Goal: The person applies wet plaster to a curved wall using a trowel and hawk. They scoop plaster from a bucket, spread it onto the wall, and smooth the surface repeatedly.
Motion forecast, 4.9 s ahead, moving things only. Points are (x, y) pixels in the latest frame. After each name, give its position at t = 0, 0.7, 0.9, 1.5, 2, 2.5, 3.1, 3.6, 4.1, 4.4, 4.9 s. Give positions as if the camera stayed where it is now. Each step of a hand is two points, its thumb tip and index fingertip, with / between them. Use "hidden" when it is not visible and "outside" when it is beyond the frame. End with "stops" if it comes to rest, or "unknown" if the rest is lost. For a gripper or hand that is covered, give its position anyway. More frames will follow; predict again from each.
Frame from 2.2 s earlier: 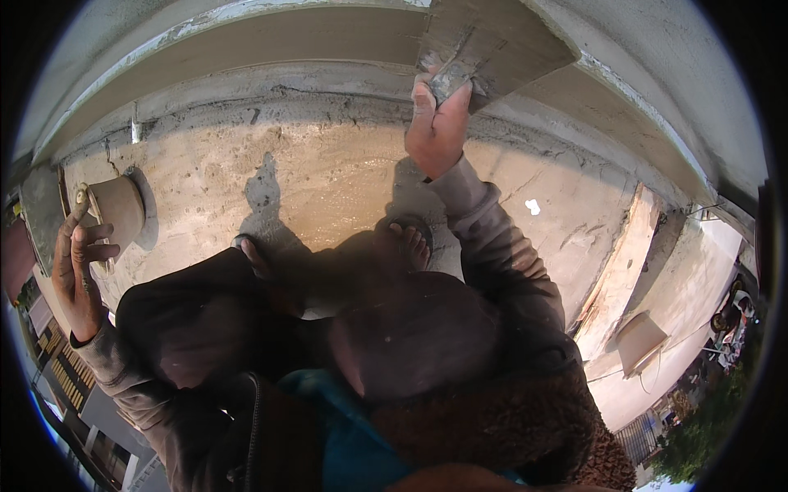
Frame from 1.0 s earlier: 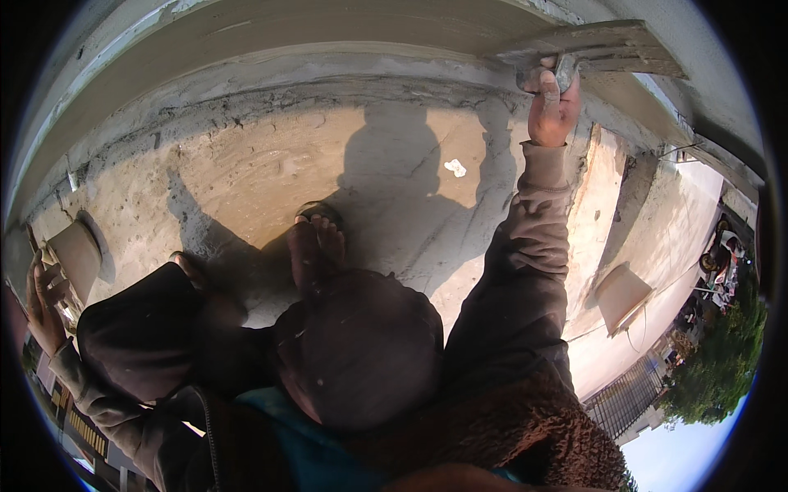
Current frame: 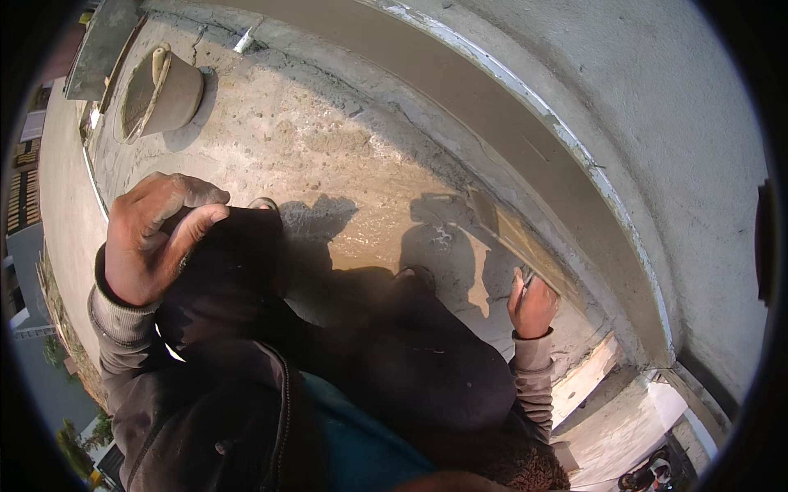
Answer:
large rectangular plastering trowel: (527, 250) (336, 100) (208, 72) hidden (53, 169) hidden outside outside outside outside outside
bucket of plaster with small wooden-handled trowel: (160, 93) (160, 93) (160, 93) (160, 93) (160, 93) (160, 93) (160, 93) (165, 103) (123, 140) (334, 313) (579, 386)
left hand: (218, 207)/(211, 191) (222, 207)/(229, 201) (180, 227)/(194, 228) (93, 347)/(98, 332) (50, 246)/(57, 254) unknown
right hand: (516, 274)/(533, 259) (327, 162)/(343, 130) (164, 176)/(203, 121) unknown

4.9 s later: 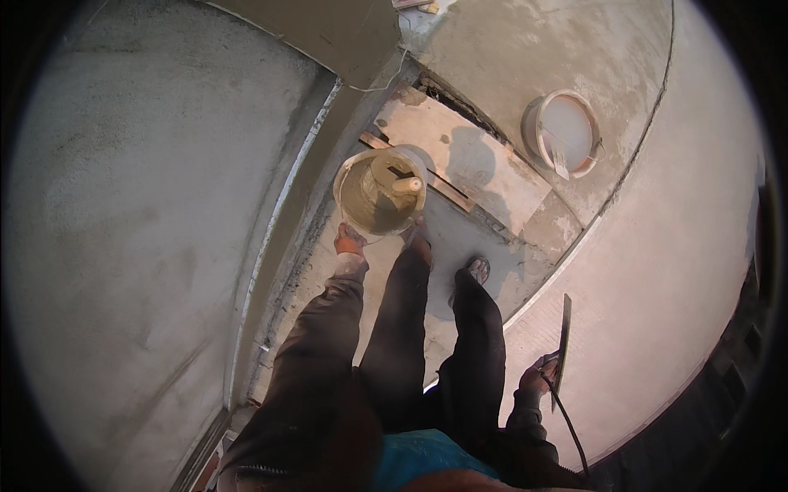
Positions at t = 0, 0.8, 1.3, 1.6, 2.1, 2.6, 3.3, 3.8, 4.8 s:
large rectangular plastering trowel: (561, 351) (564, 340) (560, 342) (567, 319) (597, 194) outside (575, 81) (444, 65) (378, 67)
bucket of plaster with small wooden-handled trowel: (382, 192) (424, 161) (495, 71) (500, 58) stops
left hand: (337, 222)/(346, 227) (388, 141)/(388, 154) (464, 68)/(469, 75) (454, 75)/(448, 67) unknown
right hand: (538, 357)/(553, 356) (547, 345)/(555, 345) (538, 347)/(551, 347) (547, 330)/(561, 329) (577, 219)/(582, 222) (589, 28)/(573, 26) (603, 84)/(577, 92) (459, 66)/(444, 69) (389, 61)/(381, 62)

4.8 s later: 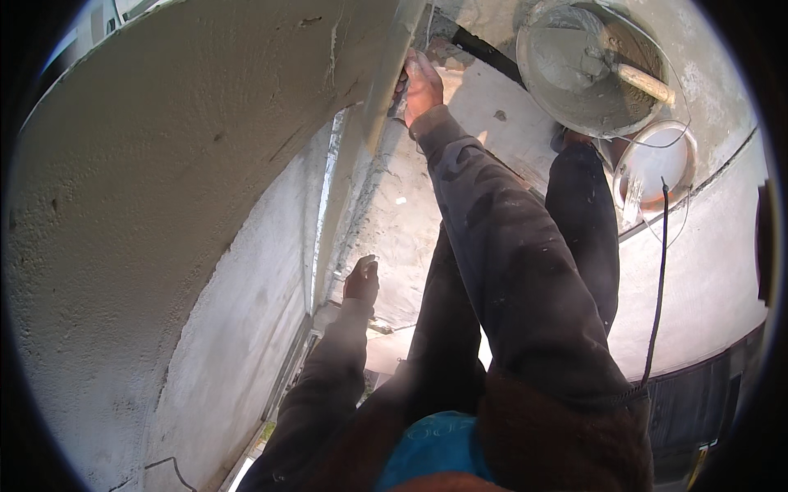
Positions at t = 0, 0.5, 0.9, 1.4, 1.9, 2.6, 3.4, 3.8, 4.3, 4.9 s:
large rectangular plastering trowel: (394, 68) (355, 65) (259, 128) (88, 334) (232, 227) (158, 375) (111, 478) (501, 57) (462, 17) (515, 167)
bent white electrical cable: (166, 462) (166, 462) (166, 462) (166, 462) (166, 462) hidden outside hidden outside hidden
left hand: (377, 263)/(373, 255) (371, 292)/(371, 282) (367, 277)/(369, 274) (264, 352)/(272, 346) (191, 417)/(173, 425) (161, 470)/(153, 475) (164, 475)/(157, 477) (167, 468)/(164, 462) (182, 491)/(170, 466) (171, 471)/(167, 446)
right hand: (409, 56)/(397, 54) (362, 58)/(355, 68) (273, 122)/(270, 126) (138, 367)/(139, 344) (243, 244)/(236, 235) (152, 393)/(143, 344) unknown

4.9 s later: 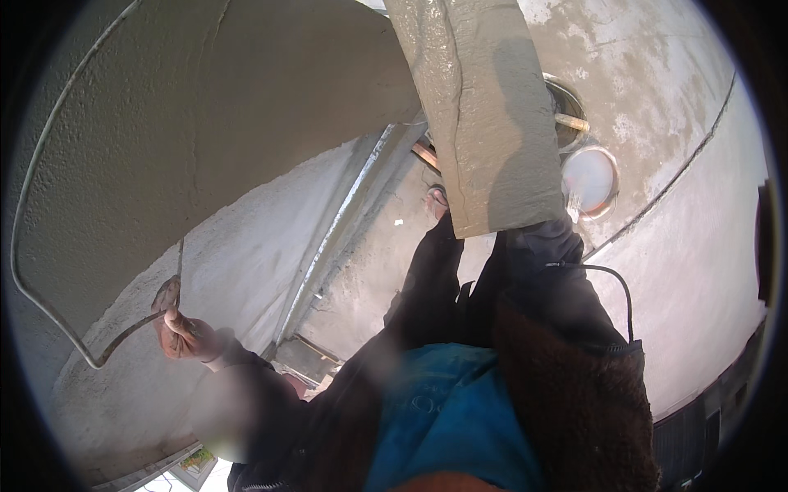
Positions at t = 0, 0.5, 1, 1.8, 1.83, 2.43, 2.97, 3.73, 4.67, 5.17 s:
large rectangular plastering trowel: (486, 111) (351, 104) (346, 188) (406, 166) (401, 162) (419, 205) (415, 88) (295, 58) (251, 78) (30, 195)
bent white electrical cable: hidden (131, 320) (158, 262) (175, 234) (176, 232) (196, 203) (175, 207) (161, 223) (313, 199) (313, 199)
left hand: (167, 315)/(174, 296) (166, 307)/(165, 284) (184, 285)/(180, 277) (199, 280)/(185, 270) (195, 283)/(182, 272) (204, 289)/(178, 272) (195, 282)/(187, 287) (187, 288)/(184, 292) (296, 239)/(286, 240) (345, 258)/(346, 256)
right hand: (494, 95)/(475, 88) (356, 110)/(360, 103) (346, 215)/(354, 206) (395, 185)/(411, 171) (391, 188)/(407, 172) (412, 233)/(411, 205) (432, 101)/(413, 85) (335, 84)/(303, 56) (298, 101)/(263, 65) (48, 229)/(32, 183)

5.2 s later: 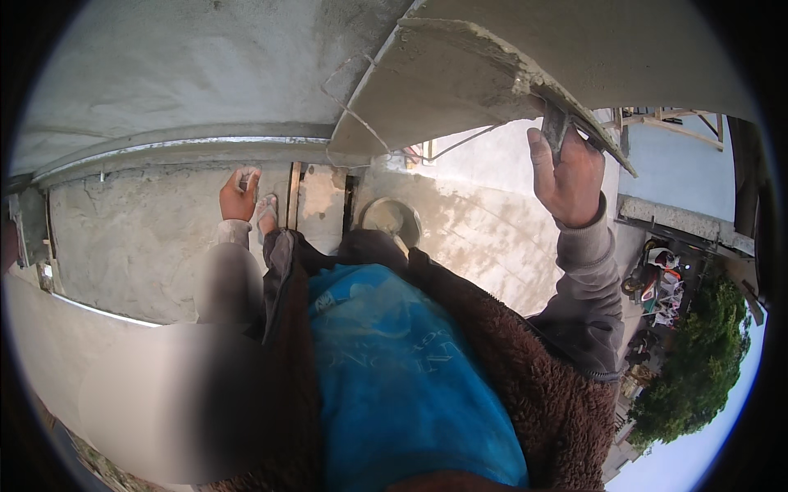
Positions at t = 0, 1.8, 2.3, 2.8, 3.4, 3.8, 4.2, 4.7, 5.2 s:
large rectangular plastering trowel: (536, 80) (560, 82) (740, 164) (712, 80) hidden hidden hidden hidden hidden
right hand: (530, 128)/(539, 103) (544, 119)/(560, 103) (683, 197)/(671, 155) (705, 113)/(670, 93) unknown

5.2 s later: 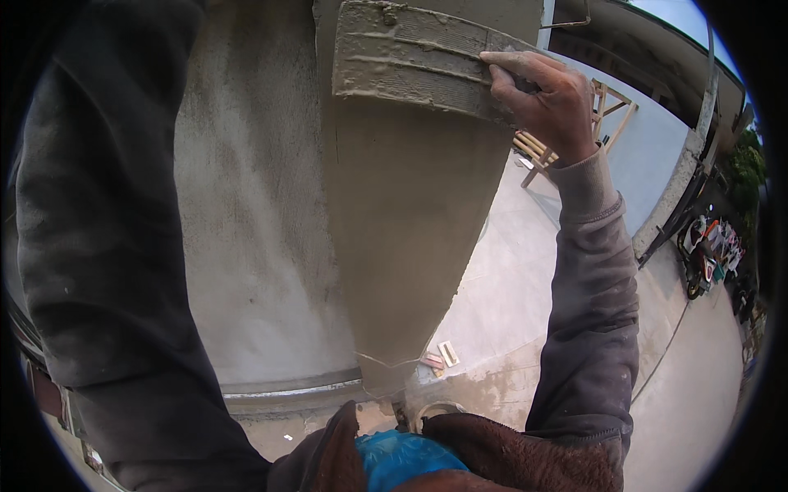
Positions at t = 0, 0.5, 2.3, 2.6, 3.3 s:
large rectangular plastering trowel: (443, 64) (417, 147) (390, 193) (415, 265) (421, 135)
right hand: (491, 82)/(484, 65) (451, 131)/(444, 120) (422, 191)/(420, 178) (430, 264)/(426, 253) (445, 118)/(443, 107)

